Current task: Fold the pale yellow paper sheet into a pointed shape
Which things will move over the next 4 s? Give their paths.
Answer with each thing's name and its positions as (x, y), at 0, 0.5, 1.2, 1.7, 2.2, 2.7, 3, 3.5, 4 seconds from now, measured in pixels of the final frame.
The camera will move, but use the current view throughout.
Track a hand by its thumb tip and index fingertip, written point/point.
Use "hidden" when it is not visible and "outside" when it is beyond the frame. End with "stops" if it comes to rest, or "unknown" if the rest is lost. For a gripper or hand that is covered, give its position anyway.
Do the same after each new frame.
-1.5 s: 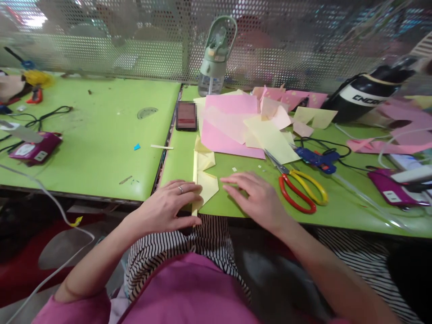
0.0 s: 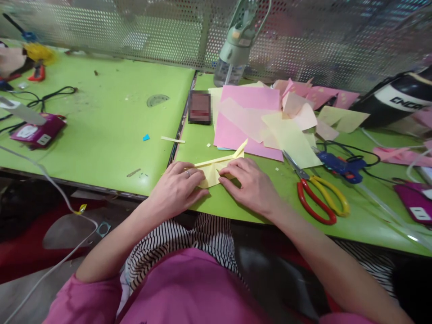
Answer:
left hand: (209, 190)/(203, 182) (206, 183)/(205, 186) (197, 177)/(195, 180) (198, 175)/(194, 178) (198, 175)/(194, 178) (193, 174)/(193, 177) (195, 179)/(194, 179) (191, 184)/(199, 175) (222, 218)/(208, 181)
right hand: (220, 177)/(221, 176) (222, 182)/(219, 178) (212, 179)/(215, 180) (210, 177)/(219, 180) (214, 174)/(217, 178) stops

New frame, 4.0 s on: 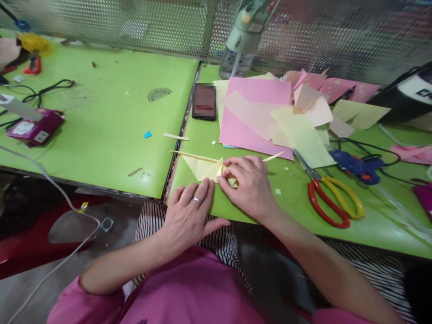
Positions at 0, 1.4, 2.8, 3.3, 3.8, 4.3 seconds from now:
pale yellow folded paper: (215, 167) (216, 167) (220, 169) (222, 169) (221, 172) (223, 208)
left hand: (228, 220)/(213, 181) (242, 223)/(221, 177) (201, 176)/(212, 160) (235, 224)/(223, 182) (231, 232)/(225, 190) (210, 220)/(227, 214)
right hand: (219, 175)/(224, 178) (225, 172)/(219, 168) (241, 180)/(231, 168) (239, 194)/(232, 185) (238, 201)/(234, 188) (287, 209)/(305, 185)

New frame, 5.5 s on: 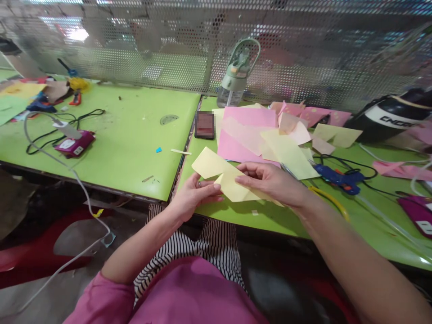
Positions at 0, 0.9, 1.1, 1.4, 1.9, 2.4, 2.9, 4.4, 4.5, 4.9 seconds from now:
pale yellow folded paper: (225, 175) (221, 175) (221, 173) (219, 173) (219, 174) (217, 169) (220, 191) (209, 179) (208, 185) (203, 186)
left hand: (222, 184)/(217, 171) (222, 191)/(217, 177) (222, 187)/(220, 177) (225, 185)/(224, 185) (226, 187)/(224, 187) (189, 180)/(186, 170) (225, 217)/(224, 201) (199, 196)/(198, 194) (198, 198)/(197, 196) (197, 201)/(197, 197)
right hand: (233, 179)/(229, 177) (230, 179)/(222, 172) (230, 178)/(222, 170) (227, 180)/(220, 170) (229, 180)/(223, 171) (241, 181)/(229, 175) (240, 189)/(234, 184) (219, 187)/(219, 184) (222, 193)/(223, 191) (207, 191)/(212, 191)

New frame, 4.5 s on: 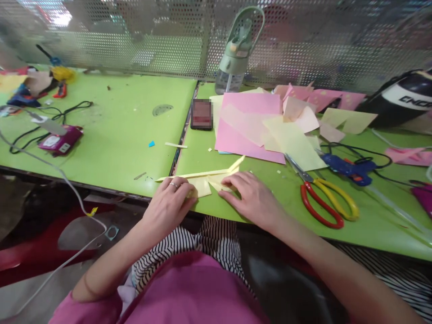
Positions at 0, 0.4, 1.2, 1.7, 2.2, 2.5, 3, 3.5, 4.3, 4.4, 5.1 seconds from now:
left hand: (195, 194)/(194, 192) (193, 198)/(193, 193) (194, 196)/(191, 188) (193, 197)/(190, 196) (194, 195)/(191, 200) (193, 194)/(188, 200) (192, 194)/(189, 198) (192, 193)/(190, 197) (190, 208)/(200, 199) (189, 209)/(201, 200) (198, 218)/(203, 198)
right hand: (220, 189)/(222, 185) (204, 186)/(209, 186) (207, 181)/(208, 183) (202, 188)/(207, 189) (204, 191)/(213, 197) (203, 190)/(212, 196) (204, 191)/(210, 195) (205, 191)/(209, 195) (211, 197)/(203, 190) (212, 207)/(203, 197) (227, 209)/(236, 172)

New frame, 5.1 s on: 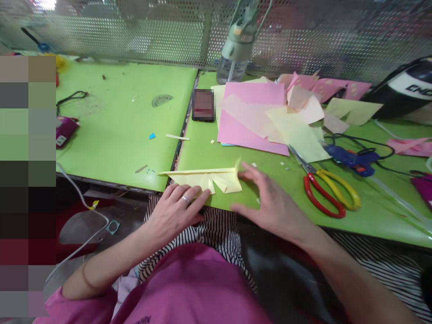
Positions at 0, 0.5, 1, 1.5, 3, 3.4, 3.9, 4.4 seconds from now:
pale yellow folded paper: (210, 178) (230, 181) (231, 186) (230, 190) (235, 190) (242, 160) (249, 187) (240, 191)
left hand: (202, 210)/(208, 190) (211, 169)/(216, 167) (210, 169)/(218, 169) (216, 171)/(221, 177) (231, 173)/(233, 175) (202, 172)/(203, 153) (232, 225)/(245, 214) (228, 217)/(235, 212)
right hand: (232, 201)/(242, 164) (260, 161)/(256, 159) (248, 161)/(245, 167) (245, 163)/(242, 171) (248, 172)/(245, 175) (276, 154)/(268, 155) (274, 203)/(266, 191) (254, 215)/(252, 205)

